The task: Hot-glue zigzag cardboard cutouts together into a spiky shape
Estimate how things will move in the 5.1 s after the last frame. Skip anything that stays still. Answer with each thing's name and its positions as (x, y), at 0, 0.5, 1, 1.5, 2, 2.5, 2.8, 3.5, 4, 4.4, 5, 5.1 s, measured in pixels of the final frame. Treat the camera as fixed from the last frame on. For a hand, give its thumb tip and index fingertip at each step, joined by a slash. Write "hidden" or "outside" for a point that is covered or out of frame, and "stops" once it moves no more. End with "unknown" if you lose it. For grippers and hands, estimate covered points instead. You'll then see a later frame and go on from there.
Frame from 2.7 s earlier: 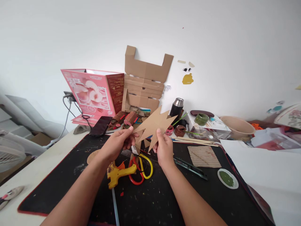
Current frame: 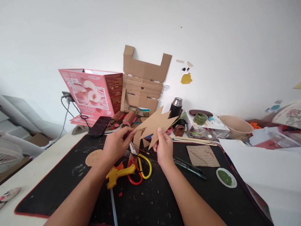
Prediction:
left hand: (135, 132)/(134, 134) (134, 132)/(134, 134) (133, 130)/(131, 133) (134, 132)/(131, 139) (134, 132)/(130, 141) (135, 132)/(134, 137) (133, 125)/(133, 134) (133, 128)/(133, 134) (136, 128)/(134, 140) (137, 128)/(133, 140) (136, 128)/(133, 141) (135, 127)/(133, 139)

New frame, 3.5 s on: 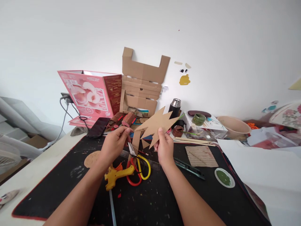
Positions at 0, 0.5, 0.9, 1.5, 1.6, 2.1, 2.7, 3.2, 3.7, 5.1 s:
spiky zigzag cardboard cutout: (157, 124) (153, 124) (153, 124) (154, 123) (155, 123) (153, 124) (150, 127) (152, 128) (151, 128) (145, 131)
left hand: (132, 129)/(132, 135) (135, 129)/(134, 140) (136, 129)/(132, 141) (135, 129)/(132, 142) (134, 128)/(132, 140) (143, 136)/(139, 145) (139, 135)/(132, 143) (134, 131)/(135, 134) (136, 131)/(134, 140) (137, 135)/(129, 114)
right hand: (160, 127)/(157, 141) (156, 129)/(155, 143) (156, 129)/(156, 143) (158, 128)/(157, 142) (159, 127)/(157, 141) (156, 129)/(155, 142) (162, 127)/(158, 141) (161, 126)/(161, 137) (161, 126)/(161, 138) (153, 129)/(157, 139)

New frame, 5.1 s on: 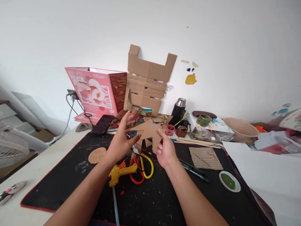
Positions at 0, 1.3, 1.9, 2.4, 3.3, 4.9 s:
spiky zigzag cardboard cutout: (150, 130) (146, 131) (141, 129) (142, 130) (122, 118) (143, 132)
left hand: (141, 134)/(133, 112) (135, 133)/(143, 130) (134, 133)/(142, 128) (135, 134)/(143, 129) (118, 122)/(118, 112) unknown
right hand: (158, 128)/(161, 138) (152, 130)/(151, 140) (149, 133)/(146, 144) (153, 131)/(147, 144) (146, 134)/(143, 141) (148, 136)/(143, 137)

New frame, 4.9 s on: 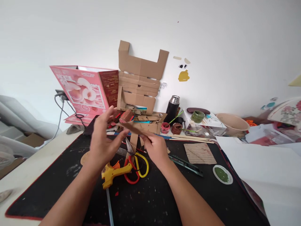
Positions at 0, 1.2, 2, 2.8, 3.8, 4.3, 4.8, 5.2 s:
spiky zigzag cardboard cutout: (136, 131) (135, 130) (121, 123) (121, 122) (116, 118) (114, 116) (113, 116) (118, 122)
right hand: (142, 135)/(137, 136) (143, 134)/(140, 129) (139, 132)/(137, 138) (138, 133)/(135, 136) (139, 135)/(138, 139) (138, 137)/(138, 141) (138, 137)/(137, 141) (140, 133)/(139, 137)

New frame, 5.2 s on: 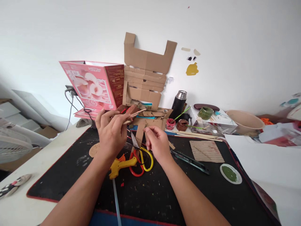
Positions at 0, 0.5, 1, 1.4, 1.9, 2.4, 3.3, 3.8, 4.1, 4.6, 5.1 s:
spiky zigzag cardboard cutout: (123, 116) (124, 118) (127, 118) (127, 118) (115, 114) (101, 112) (101, 109) (108, 115) (114, 114) stops
yellow hot glue gun: (119, 165) (119, 165) (119, 165) (119, 165) (119, 165) (113, 166) (146, 122) (157, 121) (151, 123) stops
left hand: (124, 122)/(133, 116) (126, 123)/(134, 119) (128, 123)/(136, 121) (129, 125)/(138, 122) (115, 116)/(120, 114) (105, 113)/(104, 109) (101, 111)/(97, 109) (117, 116)/(119, 114) (116, 118)/(122, 115) stops
right hand: (145, 128)/(144, 132) (147, 125)/(145, 131) (149, 124)/(146, 132) (149, 124)/(145, 132) (123, 147)/(125, 149) (114, 174)/(116, 159) (146, 127)/(146, 131) (155, 121)/(148, 127) (146, 126)/(142, 134) (145, 126)/(143, 137) (145, 126)/(144, 138)

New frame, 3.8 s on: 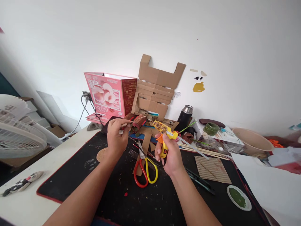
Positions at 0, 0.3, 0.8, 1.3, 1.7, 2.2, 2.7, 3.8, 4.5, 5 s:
yellow hot glue gun: (166, 132) (160, 135) (159, 135) (159, 135) (159, 135) (159, 135) (160, 135) stops
right hand: (164, 133)/(156, 138) (156, 136)/(150, 143) (155, 137)/(151, 147) (155, 136)/(152, 148) (155, 137)/(152, 148) (155, 136)/(153, 148) stops

